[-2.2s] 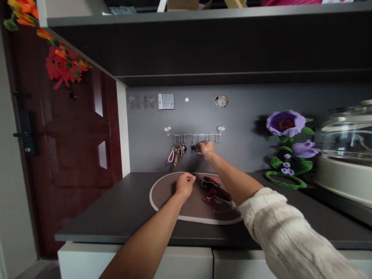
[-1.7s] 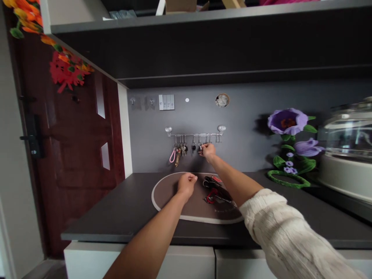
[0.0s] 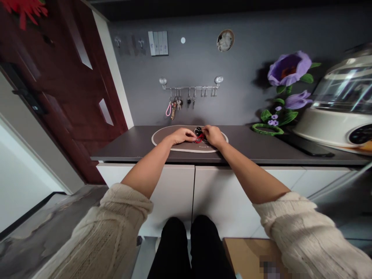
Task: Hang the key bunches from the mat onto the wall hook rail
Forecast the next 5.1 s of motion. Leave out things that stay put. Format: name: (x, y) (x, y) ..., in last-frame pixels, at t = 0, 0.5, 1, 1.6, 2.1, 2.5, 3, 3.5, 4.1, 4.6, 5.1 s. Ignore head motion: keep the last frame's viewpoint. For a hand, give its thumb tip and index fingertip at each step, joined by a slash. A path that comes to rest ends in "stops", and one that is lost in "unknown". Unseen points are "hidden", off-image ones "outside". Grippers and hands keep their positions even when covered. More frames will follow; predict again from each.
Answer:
key bunch with red tag: (199, 140) (199, 136) (195, 132) (197, 134) (198, 134) (198, 132) (202, 114) (203, 101) (201, 103) (202, 107) hidden
left hand: (196, 140)/(197, 139) (196, 135)/(194, 136) (192, 127)/(190, 128) (194, 129)/(192, 127) stops
right hand: (204, 130)/(201, 132) (203, 130)/(201, 131) (200, 129)/(198, 128) (198, 128)/(197, 129) (197, 129)/(198, 130) (200, 126)/(201, 128) (205, 109)/(206, 110) (206, 95)/(206, 94) (206, 95)/(205, 95) (204, 99)/(204, 100) unknown

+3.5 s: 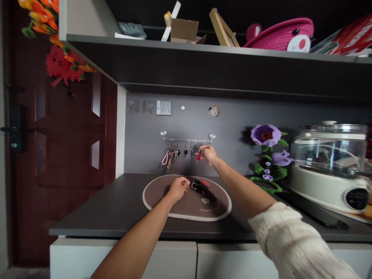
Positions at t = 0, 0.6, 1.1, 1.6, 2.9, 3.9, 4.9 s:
key bunch with black fob and strap: (205, 191) (205, 191) (205, 191) (205, 191) (197, 188) (195, 186) (198, 183)
left hand: (190, 182)/(189, 185) (190, 182)/(189, 186) (190, 182)/(189, 185) (189, 181)/(189, 184) (192, 182)/(191, 185) (191, 180)/(193, 182) (195, 176)/(193, 178)

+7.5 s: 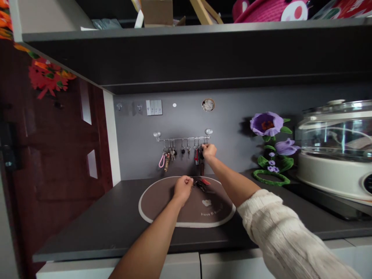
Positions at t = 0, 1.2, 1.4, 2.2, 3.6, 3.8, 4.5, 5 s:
black and silver key bunch: (201, 186) (201, 186) (201, 186) (195, 182) (193, 179) (194, 178) (205, 162) (206, 152)
right hand: (202, 145)/(201, 147) (201, 165)/(199, 164) (200, 176)/(197, 174) (198, 181)/(195, 182) (194, 174)/(195, 174) (195, 174)/(196, 174) (207, 155)/(209, 157) (208, 146)/(208, 145)

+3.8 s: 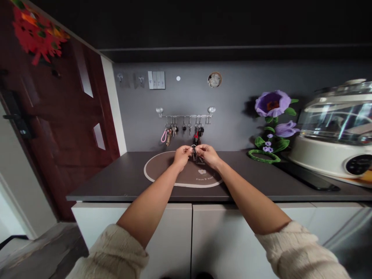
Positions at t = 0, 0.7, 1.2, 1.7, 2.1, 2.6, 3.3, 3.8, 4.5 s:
black and silver key bunch: (194, 152) (206, 139) (207, 130) stops
left hand: (192, 149)/(193, 149) (195, 154)/(195, 156) (193, 154)/(194, 158) (193, 155)/(194, 157) (193, 155)/(194, 157) (193, 154)/(194, 156) (193, 154)/(194, 155) (189, 156)/(190, 157) (189, 157)/(190, 157)
right hand: (195, 149)/(196, 149) (208, 132)/(210, 134) (210, 124)/(210, 123) (208, 126)/(208, 126) (209, 128)/(209, 127) (207, 126)/(209, 127) (205, 144)/(203, 144) (199, 156)/(199, 156) (199, 154)/(199, 155)

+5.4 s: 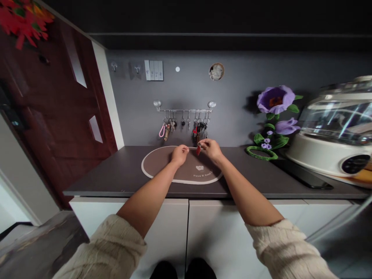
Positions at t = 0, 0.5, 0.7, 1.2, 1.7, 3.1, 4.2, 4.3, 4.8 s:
key bunch with pink loop: (162, 129) (162, 129) (162, 129) (162, 129) (162, 129) (162, 129) (166, 122) stops
key bunch with brown charm: (167, 131) (167, 131) (167, 131) (167, 131) (167, 131) (167, 131) (171, 124) stops
key bunch with red tag: (195, 130) (195, 130) (195, 130) (195, 130) (195, 130) (195, 130) (197, 125) stops
small red key: (199, 150) (206, 141) (210, 136) (214, 121) (212, 122) (211, 128) (209, 123) stops
left hand: (187, 150)/(189, 150) (189, 150)/(191, 150) (189, 150)/(191, 151) (189, 150)/(191, 151) (189, 150)/(191, 151) (178, 173)/(159, 140) (180, 127)/(163, 120) (182, 127)/(164, 121) (176, 124)/(164, 117)
right hand: (201, 143)/(198, 144) (207, 136)/(206, 137) (212, 130)/(210, 131) (216, 116)/(213, 117) (214, 118)/(211, 118) (204, 167)/(227, 139) (193, 127)/(215, 121) (191, 126)/(213, 120) (198, 124)/(211, 117)

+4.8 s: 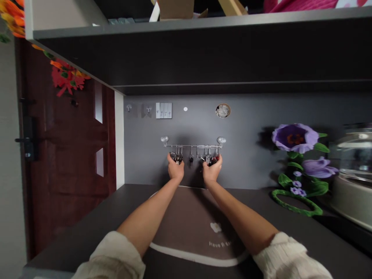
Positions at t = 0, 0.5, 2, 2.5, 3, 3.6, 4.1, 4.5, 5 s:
key bunch with pink loop: (173, 157) hidden hidden (171, 197) (163, 207) (163, 207) (163, 207) (163, 207) hidden
silver key bunch: (180, 160) (181, 144) (173, 203) (177, 210) (174, 206) stops
black-headed key: (191, 160) (191, 160) (193, 158) (193, 146) hidden hidden hidden hidden hidden
small silver key: (198, 159) (198, 159) (197, 159) (194, 151) hidden hidden hidden hidden hidden
key bunch with red tag: (206, 160) (208, 160) hidden (222, 214) stops
key bunch with black fob and strap: (210, 161) (209, 155) hidden (229, 213) stops
black and silver key bunch: (214, 160) (213, 153) (211, 211) (211, 211) (211, 211) hidden hidden hidden hidden
left hand: (182, 161)/(169, 153) (186, 148)/(181, 141) (179, 210)/(178, 197) (179, 198)/(179, 190) (170, 188)/(169, 182) (167, 165)/(164, 190) (157, 183)/(156, 209) (171, 180)/(166, 189) (173, 193)/(173, 193)
right hand: (207, 162)/(220, 154) (209, 149)/(212, 145) (190, 162)/(193, 162) (194, 148)/(196, 149) (197, 199)/(195, 192) (214, 165)/(216, 191) (220, 182)/(222, 209) (196, 182)/(193, 188) (188, 184)/(185, 180)

